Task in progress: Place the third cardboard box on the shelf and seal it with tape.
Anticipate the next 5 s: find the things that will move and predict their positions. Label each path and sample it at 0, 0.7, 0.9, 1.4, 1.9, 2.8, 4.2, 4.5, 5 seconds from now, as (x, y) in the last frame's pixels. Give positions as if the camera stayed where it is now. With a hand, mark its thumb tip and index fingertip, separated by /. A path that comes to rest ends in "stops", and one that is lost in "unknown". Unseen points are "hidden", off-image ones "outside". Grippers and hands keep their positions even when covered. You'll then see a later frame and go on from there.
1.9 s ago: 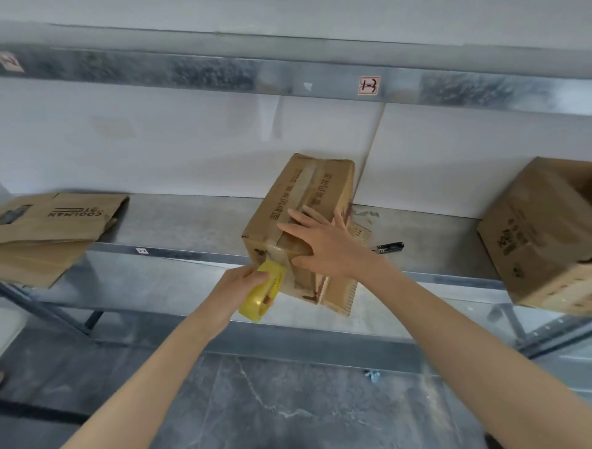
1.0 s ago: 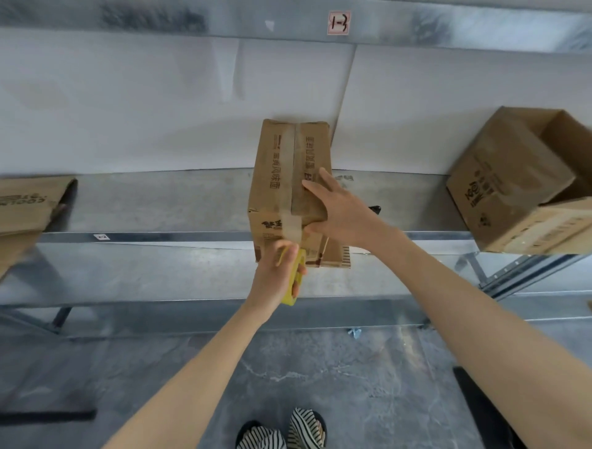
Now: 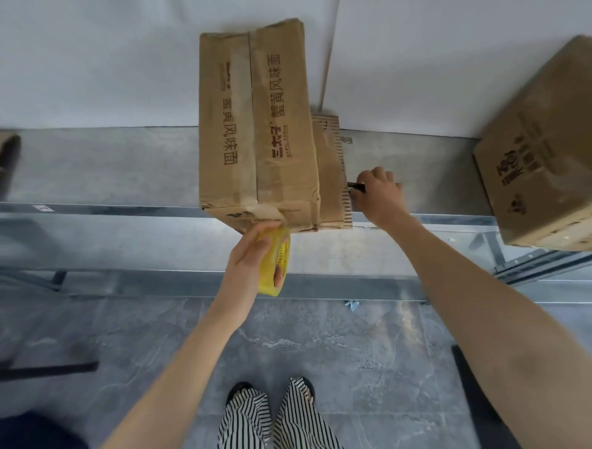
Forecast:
taped brown cardboard box: (261, 130) (261, 130) (261, 130) (261, 130) (261, 130) (261, 130) (261, 130) (261, 130) (228, 160)
yellow tape roll: (274, 262) (275, 247) (275, 249) (275, 252) (276, 248) (277, 248) (235, 283) (228, 276) (208, 281)
black thread snips: (357, 187) (332, 208) (308, 224) (298, 224) (301, 215) (370, 204) stops
left hand: (270, 240)/(286, 229) (275, 222)/(285, 213) (274, 223)/(284, 215) (273, 223)/(281, 212) (274, 221)/(284, 213) (273, 222)/(284, 214) (243, 240)/(262, 237) (232, 239)/(254, 231) (212, 244)/(233, 239)
right hand: (354, 189)/(362, 183) (332, 192)/(326, 199) (313, 212)/(312, 224) (302, 215)/(308, 233) (299, 208)/(312, 228) (350, 146)/(365, 126) (233, 227)/(234, 214) (241, 217)/(249, 225) (270, 190)/(278, 164)

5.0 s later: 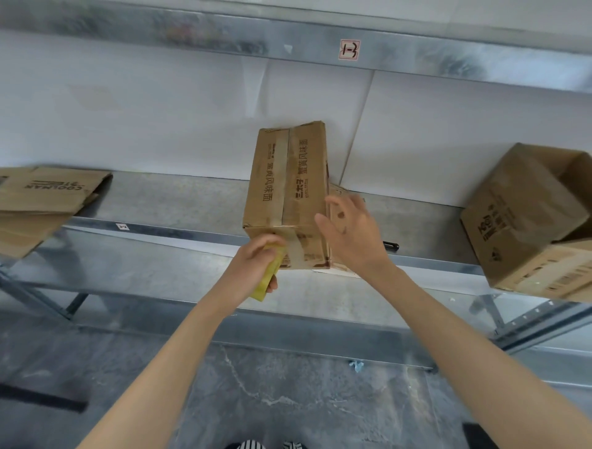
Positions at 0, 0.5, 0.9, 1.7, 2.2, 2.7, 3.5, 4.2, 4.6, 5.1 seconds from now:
taped brown cardboard box: (289, 194) (278, 201) (282, 199) (282, 200) (240, 206) (235, 202) (240, 192) (254, 186) (256, 185) (262, 182)
yellow tape roll: (267, 273) (255, 272) (257, 261) (251, 262) (204, 291) (201, 279) (243, 258) (290, 246) (301, 236) (294, 251)
left hand: (273, 248)/(289, 244) (258, 247)/(275, 243) (259, 238)/(276, 233) (253, 238)/(272, 234) (210, 264)/(230, 261) (209, 250)/(229, 249) (249, 232)/(266, 233) (286, 219)/(298, 216) (299, 207)/(314, 204) (295, 218)/(306, 213)
right hand: (318, 214)/(323, 200) (299, 203)/(303, 176) (287, 192)/(307, 171) (275, 189)/(313, 165) (237, 227)/(258, 180) (250, 204)/(253, 188) (259, 193)/(264, 165) (281, 174)/(275, 155) (297, 168)/(285, 151) (287, 212)/(290, 212)

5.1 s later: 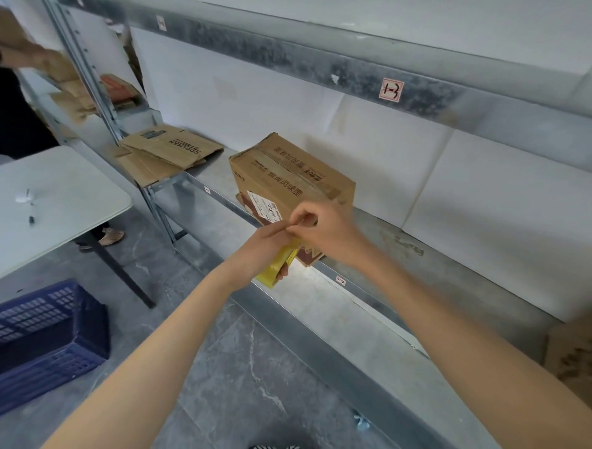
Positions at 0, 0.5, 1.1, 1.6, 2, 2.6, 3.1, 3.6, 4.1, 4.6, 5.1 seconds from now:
yellow tape roll: (278, 263) (259, 255) (255, 248) (247, 255) (245, 251) (251, 244) (252, 237) (251, 239) (251, 236) (237, 225) (235, 223)
left hand: (293, 235)/(307, 235) (271, 239)/(285, 226) (266, 237)/(259, 202) (234, 244)/(253, 229) (234, 233)/(242, 241) (227, 226)/(246, 233) (230, 219)/(243, 225) (225, 225)/(244, 229) (226, 227)/(246, 226) (233, 219)/(239, 222) (236, 211)/(241, 217)
right hand: (286, 227)/(289, 228) (274, 227)/(276, 221) (262, 231)/(253, 221) (254, 229)/(249, 236) (244, 235)/(242, 238) (252, 229)/(247, 230) (249, 224)/(244, 227) (250, 225)/(244, 227) (252, 224)/(247, 224) (246, 219)/(239, 203) (246, 206)/(242, 204)

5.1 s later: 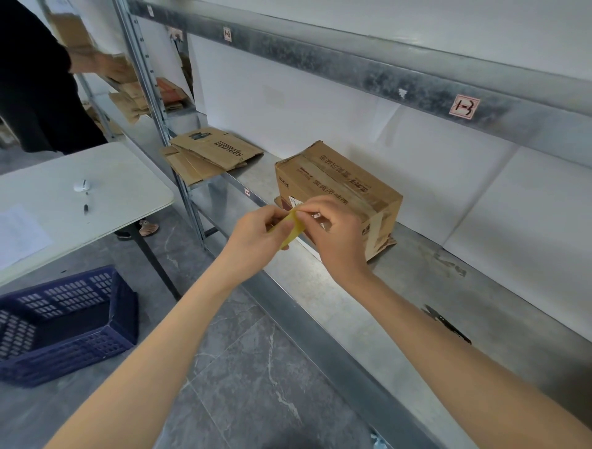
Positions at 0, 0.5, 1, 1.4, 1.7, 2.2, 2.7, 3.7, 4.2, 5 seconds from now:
yellow tape roll: (290, 228) (283, 228) (268, 238) (252, 229) (258, 244) (296, 259) (329, 252) (335, 243) (336, 245) (338, 264)
left hand: (292, 216)/(297, 222) (286, 220)/(279, 234) (265, 230)/(263, 239) (266, 224)/(257, 228) (260, 240)/(264, 234) (306, 239)/(313, 241) (325, 234)/(334, 233) (337, 224)/(333, 210) (337, 224)/(330, 211) (348, 238)/(357, 244)
right hand: (301, 212)/(297, 210) (302, 212)/(301, 219) (303, 199)/(297, 209) (293, 200)/(296, 198) (319, 196)/(325, 180) (388, 181)/(397, 170) (424, 177)/(436, 169) (394, 205)/(396, 197) (386, 218)/(386, 212) (367, 187)/(374, 176)

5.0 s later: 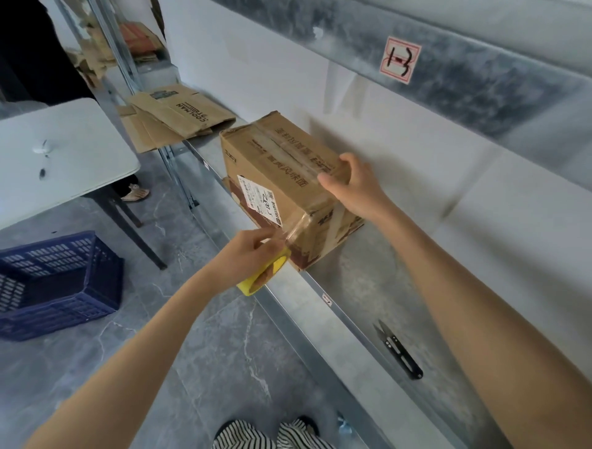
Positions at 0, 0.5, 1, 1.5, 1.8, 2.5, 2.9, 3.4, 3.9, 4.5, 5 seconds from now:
taped brown cardboard box: (290, 188) (287, 177) (287, 177) (287, 177) (287, 177) (287, 177) (287, 177) (290, 181) (306, 188) (299, 185) (296, 181)
yellow tape roll: (263, 271) (287, 270) (292, 268) (292, 270) (289, 269) (286, 265) (287, 263) (282, 250) (260, 229) (229, 165) (242, 166)
black thread snips: (399, 350) (399, 350) (394, 340) (337, 258) (324, 254) (367, 275) (374, 293) stops
left hand: (281, 239)/(291, 248) (298, 242)/(309, 248) (300, 248)/(306, 248) (300, 248)/(306, 250) (297, 249)/(305, 251) (299, 243)/(304, 248) (302, 247)/(308, 250) (299, 250)/(298, 255) (255, 214)/(267, 219) (233, 171)/(238, 148) (240, 180)/(250, 165)
right hand: (317, 174)/(336, 157) (389, 210)/(400, 204) (389, 346)/(398, 347) (331, 254)/(331, 256) (318, 254)/(317, 259) (361, 275)/(362, 280) (365, 262)/(375, 252) (311, 169)/(323, 145) (325, 174)/(341, 155) (317, 171)/(343, 154) (318, 173)/(343, 154)

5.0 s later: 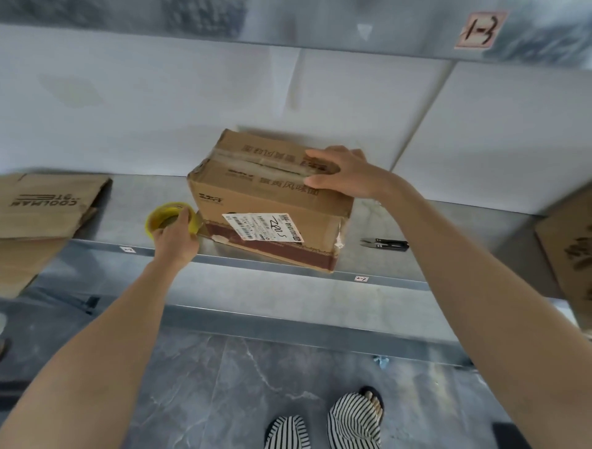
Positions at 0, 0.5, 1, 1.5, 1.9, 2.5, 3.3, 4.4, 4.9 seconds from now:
taped brown cardboard box: (272, 199) (277, 204) (306, 216) (311, 216) (310, 216) (313, 215) (309, 215) (311, 214) (335, 206)
yellow tape roll: (172, 222) (189, 217) stops
black thread snips: (386, 244) (386, 244) (386, 244) (386, 244) (386, 244) (386, 244) (392, 252) hidden (464, 262)
left hand: (187, 237)/(185, 215) (250, 228)/(246, 209) (321, 253)/(326, 247) (310, 254)/(316, 251) (332, 210)/(299, 202) (360, 232)/(292, 211) (347, 237)/(289, 208) (327, 224)/(283, 210) (355, 243)/(304, 208)
right hand: (306, 177)/(306, 149) (307, 179)/(308, 150) (332, 196)/(323, 170) (343, 193)/(332, 171) (348, 201)/(337, 171) (367, 219)/(339, 177) (393, 256)/(386, 249) (361, 195)/(348, 171) (376, 208)/(366, 182)

